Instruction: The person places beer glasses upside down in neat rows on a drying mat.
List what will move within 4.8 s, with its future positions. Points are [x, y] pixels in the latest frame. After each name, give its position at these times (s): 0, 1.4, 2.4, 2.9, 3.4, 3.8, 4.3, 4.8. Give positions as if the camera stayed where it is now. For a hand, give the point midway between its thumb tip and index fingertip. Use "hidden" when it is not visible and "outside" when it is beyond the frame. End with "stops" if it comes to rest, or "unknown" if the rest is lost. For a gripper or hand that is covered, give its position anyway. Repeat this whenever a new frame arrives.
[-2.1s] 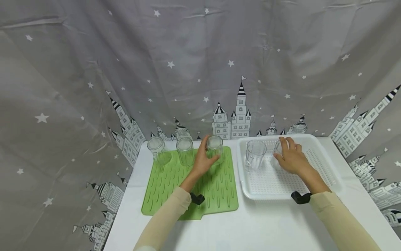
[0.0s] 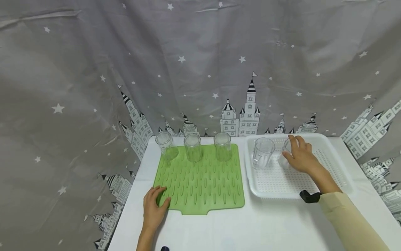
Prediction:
clear glass beer mug: [290, 151] [301, 139] [304, 146] [304, 160] [297, 161] [280, 164] [249, 166] [226, 168]
left hand: [161, 192] [160, 193] [161, 192] [161, 192] [161, 192] [160, 193] [160, 193] [170, 191]
right hand: [279, 143] [290, 129] [291, 132] [290, 146] [283, 149] [263, 154] [233, 156] [209, 160]

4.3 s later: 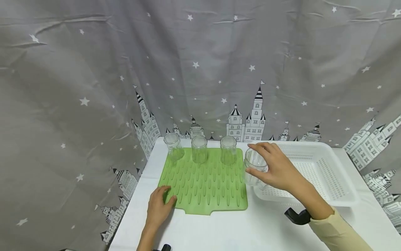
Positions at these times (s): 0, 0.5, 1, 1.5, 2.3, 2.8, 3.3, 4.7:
clear glass beer mug: [255, 167] [233, 168] [218, 171] [208, 178] [201, 184] [203, 184] [201, 186] [180, 173]
left hand: [166, 191] [176, 189] [189, 189] [196, 188] [197, 190] [193, 188] [187, 185] [173, 163]
right hand: [241, 157] [217, 160] [202, 166] [191, 173] [185, 179] [194, 173] [205, 173] [228, 179]

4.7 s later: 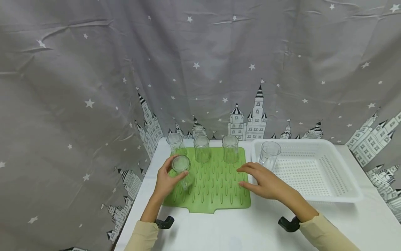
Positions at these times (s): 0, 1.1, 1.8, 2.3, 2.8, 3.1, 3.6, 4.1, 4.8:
left hand: [176, 163] [177, 161] [177, 161] [174, 167] [168, 182] [171, 189] [174, 192] stops
right hand: [231, 177] [258, 147] stops

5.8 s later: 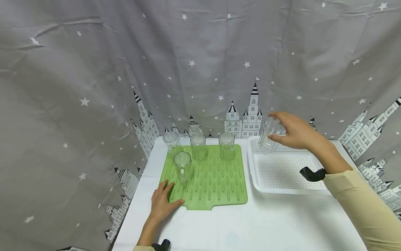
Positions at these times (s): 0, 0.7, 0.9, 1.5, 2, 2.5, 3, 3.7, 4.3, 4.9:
clear glass beer mug: [271, 135] [272, 139] [269, 142] [256, 157] [247, 167] [229, 181] [221, 186] [224, 185] [222, 183] [214, 178]
left hand: [171, 190] [170, 193] [172, 195] [183, 195] [192, 192] [211, 190] [216, 192] [206, 191] [206, 180] [206, 170]
right hand: [261, 126] [261, 130] [258, 133] [245, 148] [234, 159] [217, 172] [210, 182] [224, 181] [228, 183] [236, 181]

